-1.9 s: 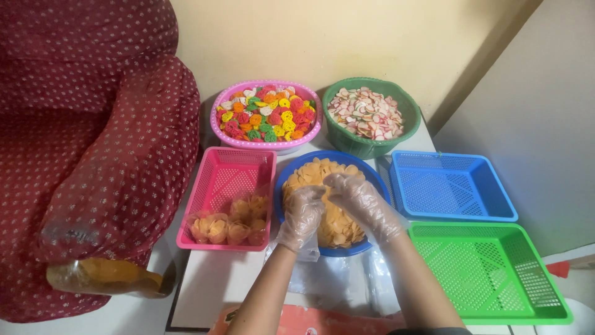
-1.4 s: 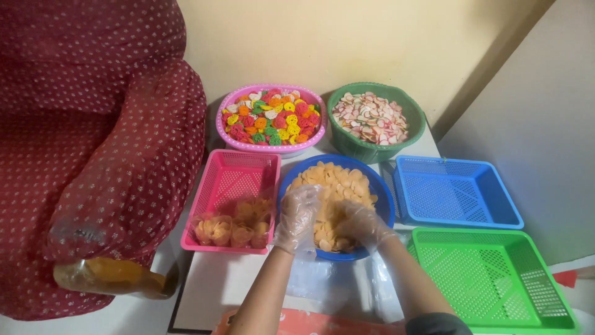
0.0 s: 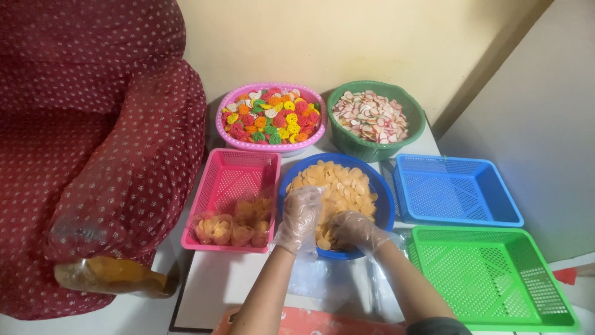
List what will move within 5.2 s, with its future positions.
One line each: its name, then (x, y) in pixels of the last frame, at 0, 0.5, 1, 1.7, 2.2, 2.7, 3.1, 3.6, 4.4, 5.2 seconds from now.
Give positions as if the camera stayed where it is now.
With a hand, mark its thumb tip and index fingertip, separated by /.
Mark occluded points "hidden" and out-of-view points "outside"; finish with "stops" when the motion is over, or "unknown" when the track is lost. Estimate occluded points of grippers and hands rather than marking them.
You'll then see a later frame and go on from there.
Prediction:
clear plastic bag of orange crackers: (318, 201) (317, 202) (327, 199) (324, 204) (321, 208) (314, 201) (304, 196) (299, 197) (301, 198) (307, 200)
left hand: (319, 203)/(321, 193) (320, 203)/(321, 193) (326, 196)/(326, 193) (310, 197)/(312, 183) (299, 191)/(314, 194) (294, 192)/(299, 195) (281, 185)/(284, 193) (277, 188)/(274, 192) (281, 192)/(279, 194) (286, 193)/(287, 195)
right hand: (344, 235)/(338, 232) (341, 227)/(335, 214) (337, 195)/(338, 177) (333, 203)/(333, 199) (330, 202)/(319, 191) (367, 184)/(364, 174) (342, 213)/(340, 213) (298, 227)/(305, 218) (346, 212)/(342, 215) (350, 223)/(337, 215)

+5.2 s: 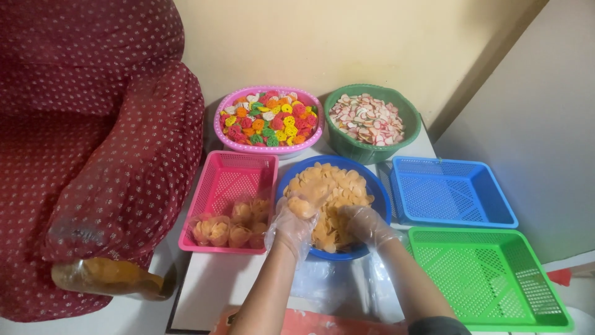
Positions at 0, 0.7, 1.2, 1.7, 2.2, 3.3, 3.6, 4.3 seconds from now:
clear plastic bag of orange crackers: (306, 201) (307, 204) (314, 208) (320, 209) (312, 206) stops
left hand: (285, 194)/(286, 197) (291, 193)/(292, 197) (294, 200)/(301, 195) (305, 200)/(309, 196) (300, 195)/(300, 201) (296, 197)/(300, 200) (301, 194)/(302, 197) (299, 192)/(297, 198)
right hand: (348, 224)/(336, 216) (352, 227)/(346, 227) (355, 193)/(350, 180) (353, 185)/(350, 178) (349, 212)/(345, 208) (340, 187)/(342, 174) (350, 178)/(351, 178) (354, 228)/(358, 228)

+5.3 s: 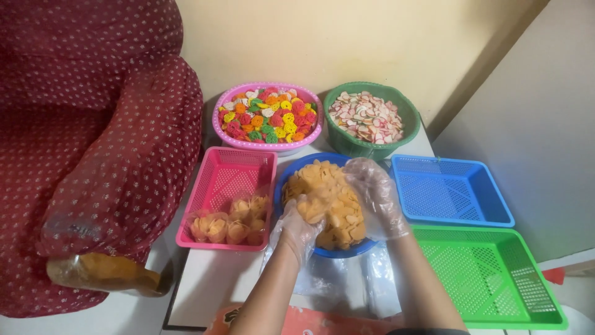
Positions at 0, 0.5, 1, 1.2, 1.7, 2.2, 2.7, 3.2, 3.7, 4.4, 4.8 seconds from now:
right hand: (343, 177)/(345, 169) (367, 230)/(362, 227) (350, 229)/(352, 217) (359, 205)/(358, 200) (340, 188)/(344, 183) (352, 176)/(355, 176) (318, 240)/(326, 220) (339, 231)/(337, 229) (335, 241)/(331, 238) (362, 189)/(360, 182) (334, 191)/(331, 183)

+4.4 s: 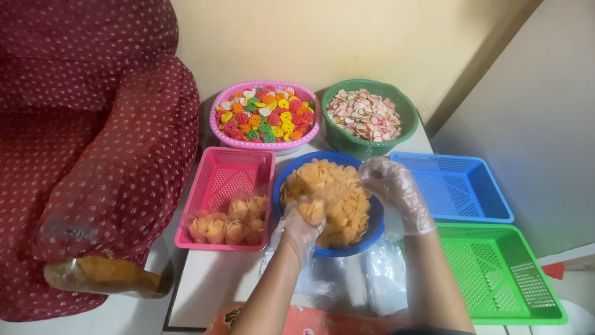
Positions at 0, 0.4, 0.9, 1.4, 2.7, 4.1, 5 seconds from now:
clear plastic bag of orange crackers: (316, 207) (318, 209) (317, 206) (307, 198) (308, 201) (309, 201) (315, 205)
left hand: (299, 193)/(304, 196) (299, 200)/(306, 201) (309, 198)/(310, 201) (296, 193)/(302, 194) (296, 191)/(293, 200) (291, 197)/(300, 196) (300, 206)/(302, 199)
right hand: (362, 188)/(360, 181) (334, 190)/(330, 182) (340, 181)/(335, 169) (354, 186)/(355, 180) (344, 195)/(349, 187) (350, 240)/(353, 225) (334, 189)/(331, 179)

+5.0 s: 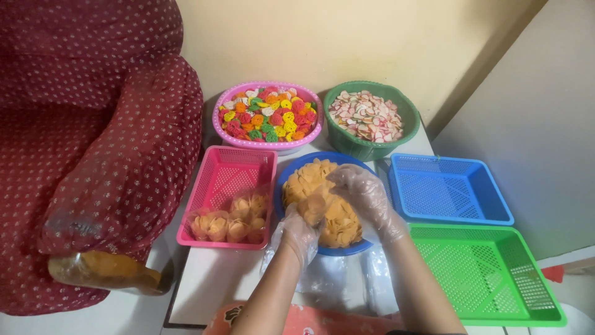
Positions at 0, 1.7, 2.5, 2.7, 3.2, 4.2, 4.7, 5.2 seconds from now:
clear plastic bag of orange crackers: (315, 205) (307, 201) (312, 204) (313, 202) (305, 199) (301, 199) (305, 203) (303, 214)
left hand: (300, 206)/(302, 199) (293, 192)/(298, 196) (298, 200)/(301, 204) (299, 201)/(303, 196) (290, 191)/(303, 194) (303, 204)/(290, 195) (287, 195)/(288, 199) (304, 197)/(307, 202)
right hand: (334, 189)/(331, 179) (343, 210)/(342, 203) (325, 185)/(325, 170) (336, 175)/(336, 166) (350, 180)/(349, 179) (337, 170)/(340, 166) (321, 204)/(318, 188) (318, 201)/(321, 198)

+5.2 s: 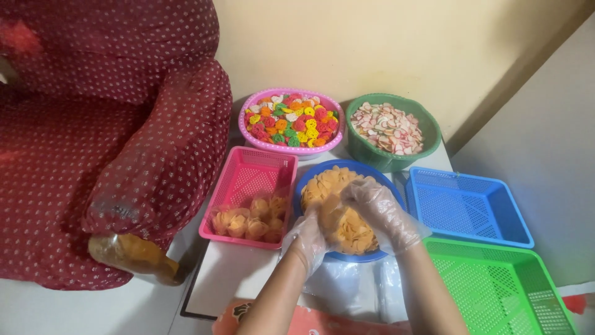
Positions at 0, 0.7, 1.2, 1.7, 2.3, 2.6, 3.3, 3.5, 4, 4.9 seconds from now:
clear plastic bag of orange crackers: (330, 212) (328, 207) (265, 170) (249, 200) (248, 203) (235, 203) stops
empty clear plastic bag: hidden hidden hidden hidden hidden hidden (308, 268) (308, 268) (311, 267) (342, 225)
left hand: (324, 198)/(326, 204) (306, 186)/(305, 185) (258, 171)/(259, 173) (244, 207)/(244, 207) (246, 205)/(243, 206) (277, 198)/(275, 193) (304, 209)/(302, 207) (307, 212)/(303, 209) (309, 212)/(304, 209) (317, 202)/(319, 196)
right hand: (340, 203)/(342, 201) (333, 193)/(326, 195) (268, 146)/(268, 150) (248, 187)/(247, 184) (270, 201)/(258, 197) (282, 202)/(282, 197) (328, 253)/(326, 247) (317, 271)/(325, 253) (326, 266)/(323, 266) (350, 210)/(348, 209)

